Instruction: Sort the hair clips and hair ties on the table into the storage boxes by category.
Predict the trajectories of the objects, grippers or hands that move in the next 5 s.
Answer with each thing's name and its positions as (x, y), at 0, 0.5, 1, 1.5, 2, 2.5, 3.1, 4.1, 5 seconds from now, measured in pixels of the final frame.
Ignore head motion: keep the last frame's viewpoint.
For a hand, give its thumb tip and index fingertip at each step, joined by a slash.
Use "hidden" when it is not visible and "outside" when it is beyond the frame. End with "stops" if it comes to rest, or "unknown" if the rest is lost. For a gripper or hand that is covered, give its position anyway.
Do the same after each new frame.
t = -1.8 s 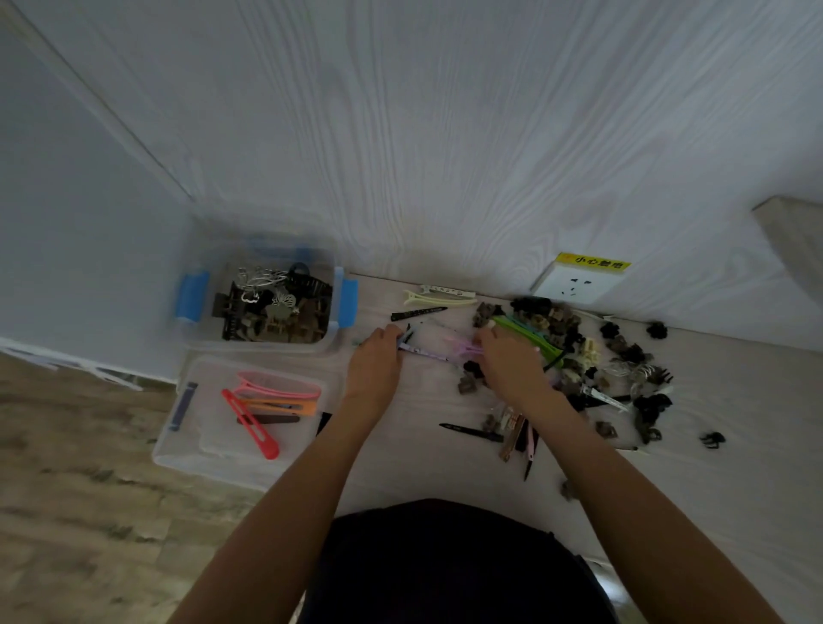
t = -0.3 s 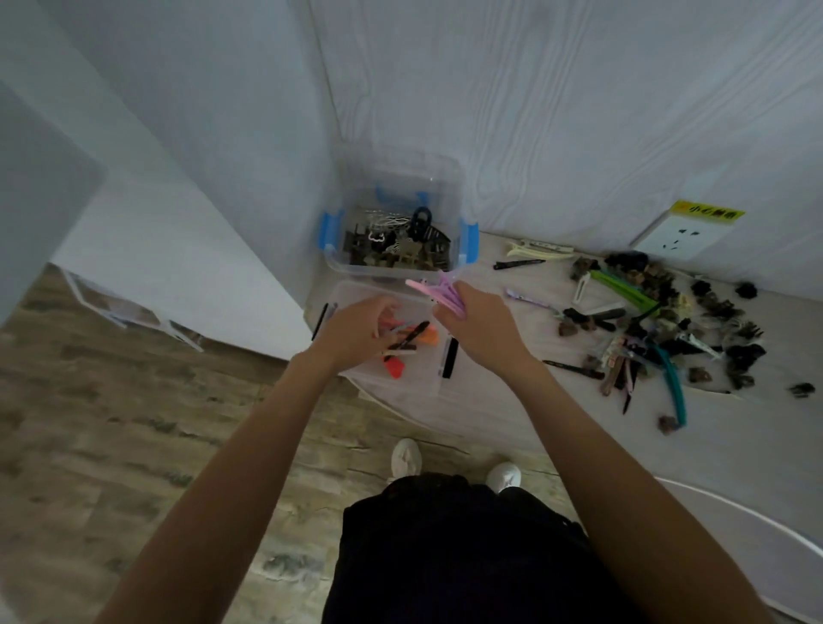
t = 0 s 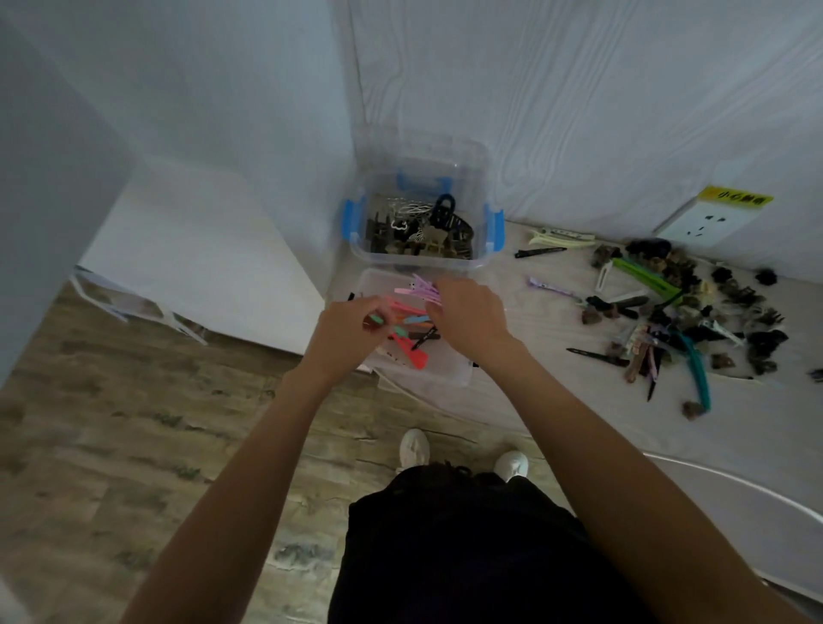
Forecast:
purple and pink long hair clips: (420, 291) (414, 318) (422, 337) stops
small black and light blue hair clips: (414, 329) (426, 325) (438, 320) (450, 316) stops
cream and black long hair clips: (550, 246) (550, 246) (573, 243) (547, 270) (543, 291) (518, 265) (419, 361) stops
thin lilac patterned hair clip: (553, 287) (553, 287) (563, 263) (574, 238) (561, 259) (584, 280) (439, 312) hidden hidden
slim black pointed hair clip: (597, 356) (597, 356) (597, 356) (597, 356) (597, 356) (597, 356) (597, 356) (600, 355) (615, 318)
left hand: (389, 324)/(392, 322) (402, 296)/(400, 279) (549, 264)/(571, 231) (535, 269)/(544, 254) (527, 291)/(524, 280) (514, 282)/(508, 268) (404, 334)/(403, 324) (601, 359)/(605, 321) (617, 320)/(612, 310)
right hand: (435, 294)/(441, 289) (427, 308)/(422, 294) (552, 290)/(553, 290) (575, 235)/(578, 242) (586, 272)/(579, 265) (581, 283)/(580, 282) (446, 308)/(442, 307) (636, 389)/(631, 350) (676, 333)/(675, 330)

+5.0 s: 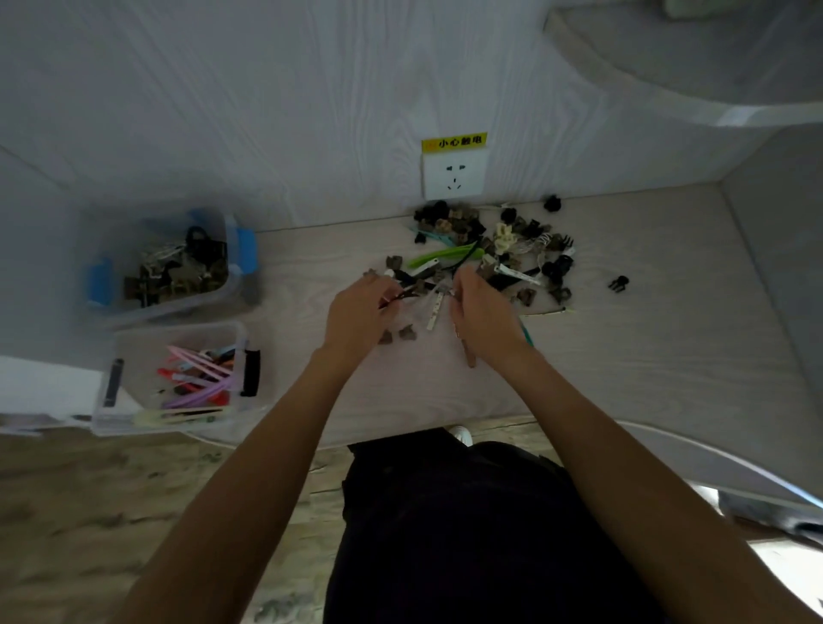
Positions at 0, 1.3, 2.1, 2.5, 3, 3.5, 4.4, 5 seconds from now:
slim black pointed hair clip: (400, 296) (374, 305) (353, 305) (205, 357) (191, 381) (178, 405) stops
short white and dark hair clips: (436, 310) (426, 321) (407, 296) (190, 311) (183, 358) hidden hidden hidden
black and white flat hair clips: hidden (418, 276) (418, 276) (418, 276) (418, 276) (422, 272) (397, 293) (408, 285)
long teal hair clip: (525, 333) (525, 333) (525, 333) (525, 333) (525, 333) (525, 333) (525, 333) (510, 308)
tan and black straight hair clips: hidden hidden hidden (423, 344) (423, 344) (455, 324) (489, 314) (528, 315)
left hand: (398, 299)/(395, 289) (372, 310)/(365, 298) (336, 313)/(342, 310) (168, 372)/(186, 363) (150, 343)/(161, 333) (409, 287)/(414, 260) (385, 299)/(383, 285) (392, 291)/(392, 277)
right hand: (455, 293)/(457, 289) (435, 308)/(433, 294) (402, 299)/(417, 314) (205, 313)/(223, 323) (208, 340)/(205, 334) (459, 324)/(474, 323) (489, 313)/(493, 308) (518, 323)/(533, 317)

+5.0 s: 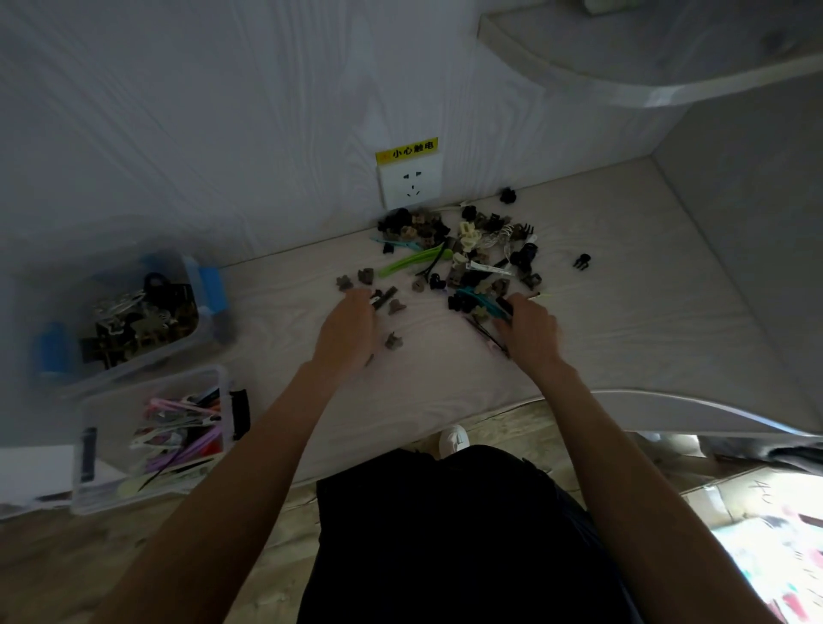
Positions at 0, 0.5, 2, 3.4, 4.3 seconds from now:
black and white flat hair clips: (383, 297) hidden (436, 308) (141, 467) hidden
long teal hair clip: (486, 302) (522, 321) (524, 309) (137, 437) (154, 455)
tan and black straight hair clips: (505, 306) (544, 318) (530, 304) (147, 421) (177, 418)
left hand: (369, 306)/(367, 292) (471, 335)/(479, 315) (436, 317)/(422, 314) (106, 489)/(112, 478) (397, 293)/(393, 260)
right hand: (496, 316)/(509, 307) (534, 329)/(546, 320) (554, 332)/(553, 316) (139, 435)/(143, 405) (491, 300)/(491, 277)

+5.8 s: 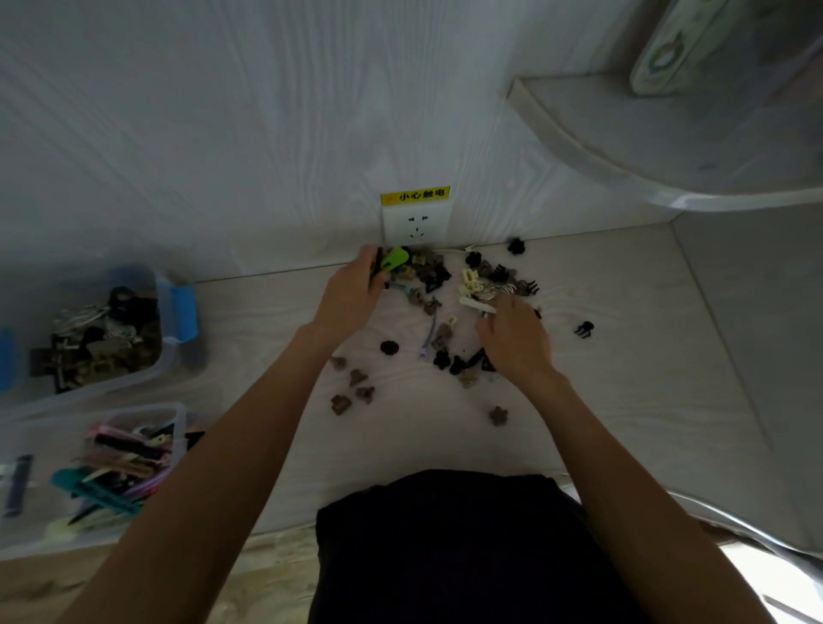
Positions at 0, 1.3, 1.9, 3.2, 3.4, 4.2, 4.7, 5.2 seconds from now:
long lime green hair clip: (392, 260) (405, 298) (392, 290) (468, 320) (491, 320) (484, 338) (469, 332) (287, 346)
white and lilac patterned hair clips: (477, 305) (428, 345) (469, 316) (543, 316) (517, 323) (531, 325) (524, 328) (413, 349)
left hand: (384, 272)/(379, 258) (378, 325)/(380, 305) (378, 305)/(371, 294) (467, 325)/(451, 315) (493, 328)/(472, 309) (482, 345)/(467, 323) (466, 344)/(458, 315) (288, 359)/(279, 347)
right hand: (485, 312)/(496, 309) (453, 368)/(453, 358) (487, 320)/(479, 314) (546, 321)/(552, 326) (525, 331)/(527, 336) (543, 336)/(537, 314) (519, 327)/(525, 326) (411, 358)/(411, 373)

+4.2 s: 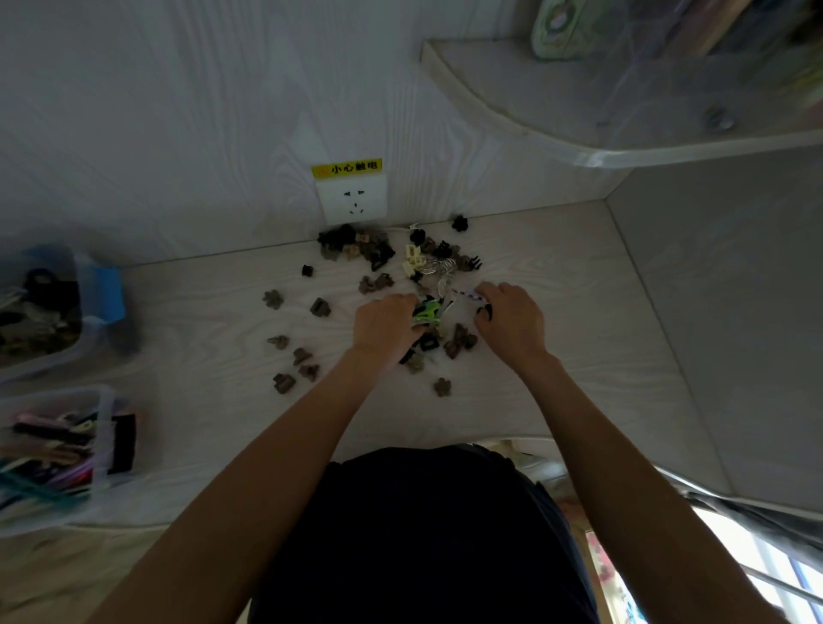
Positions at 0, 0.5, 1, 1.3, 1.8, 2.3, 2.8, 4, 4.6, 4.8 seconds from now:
long lime green hair clip: (428, 313) (411, 305) (217, 317) (4, 426) (42, 453) stops
white and lilac patterned hair clips: (471, 296) (464, 299) (360, 309) (165, 334) (84, 378) hidden hidden hidden hidden hidden
thin beige hair clip: hidden hidden hidden hidden hidden hidden hidden hidden (437, 243) (389, 223)
left hand: (426, 318)/(412, 298) (408, 317)/(400, 290) (215, 331)/(207, 321) outside (13, 488)/(6, 424) outside (370, 386)/(378, 350) (398, 311)/(400, 288) (364, 323)/(367, 300) (353, 278)/(351, 258)
right hand: (484, 307)/(479, 287) (461, 300)/(468, 300) (348, 329)/(349, 344) (136, 366)/(147, 383) (44, 408)/(76, 405) (64, 439)/(62, 416) (451, 383)/(453, 365) (494, 335)/(502, 334) (455, 247)/(454, 249) (408, 229)/(402, 231)

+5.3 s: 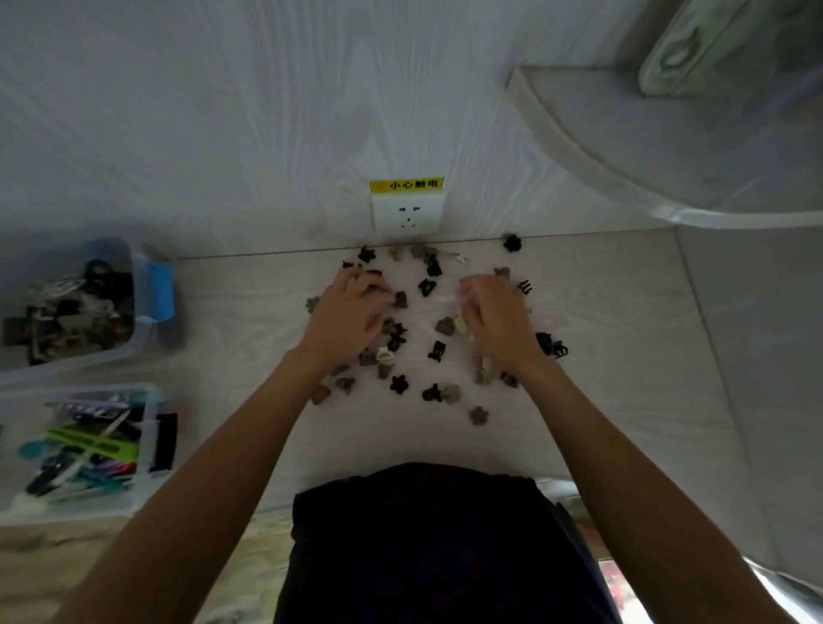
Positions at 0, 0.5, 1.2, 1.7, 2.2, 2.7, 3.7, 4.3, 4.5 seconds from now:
long lime green hair clip: (94, 443) (94, 443) (94, 443) (94, 443) (94, 443) (94, 443) (81, 444) (71, 454) (71, 454)
thin beige hair clip: hidden hidden hidden hidden (284, 386) (27, 438) hidden hidden hidden
small cream claw clip: (462, 323) (448, 349) stops
black flower claw clips: (550, 345) (550, 345) (540, 343) (474, 346) (466, 351) stops
left hand: (382, 315)/(390, 302) (362, 381)/(365, 358) (396, 363)/(387, 323) (376, 373)/(374, 335) (120, 435)/(122, 406) outside (30, 458)/(31, 420) (60, 463)/(64, 424) (201, 443)/(214, 404)
right hand: (467, 296)/(462, 294) (445, 284)/(451, 285) (575, 334)/(576, 327) (503, 337)/(496, 325) (275, 372)/(262, 376) (30, 432)/(35, 419) (131, 439)/(131, 423) (145, 423)/(123, 398) (338, 420)/(331, 390)

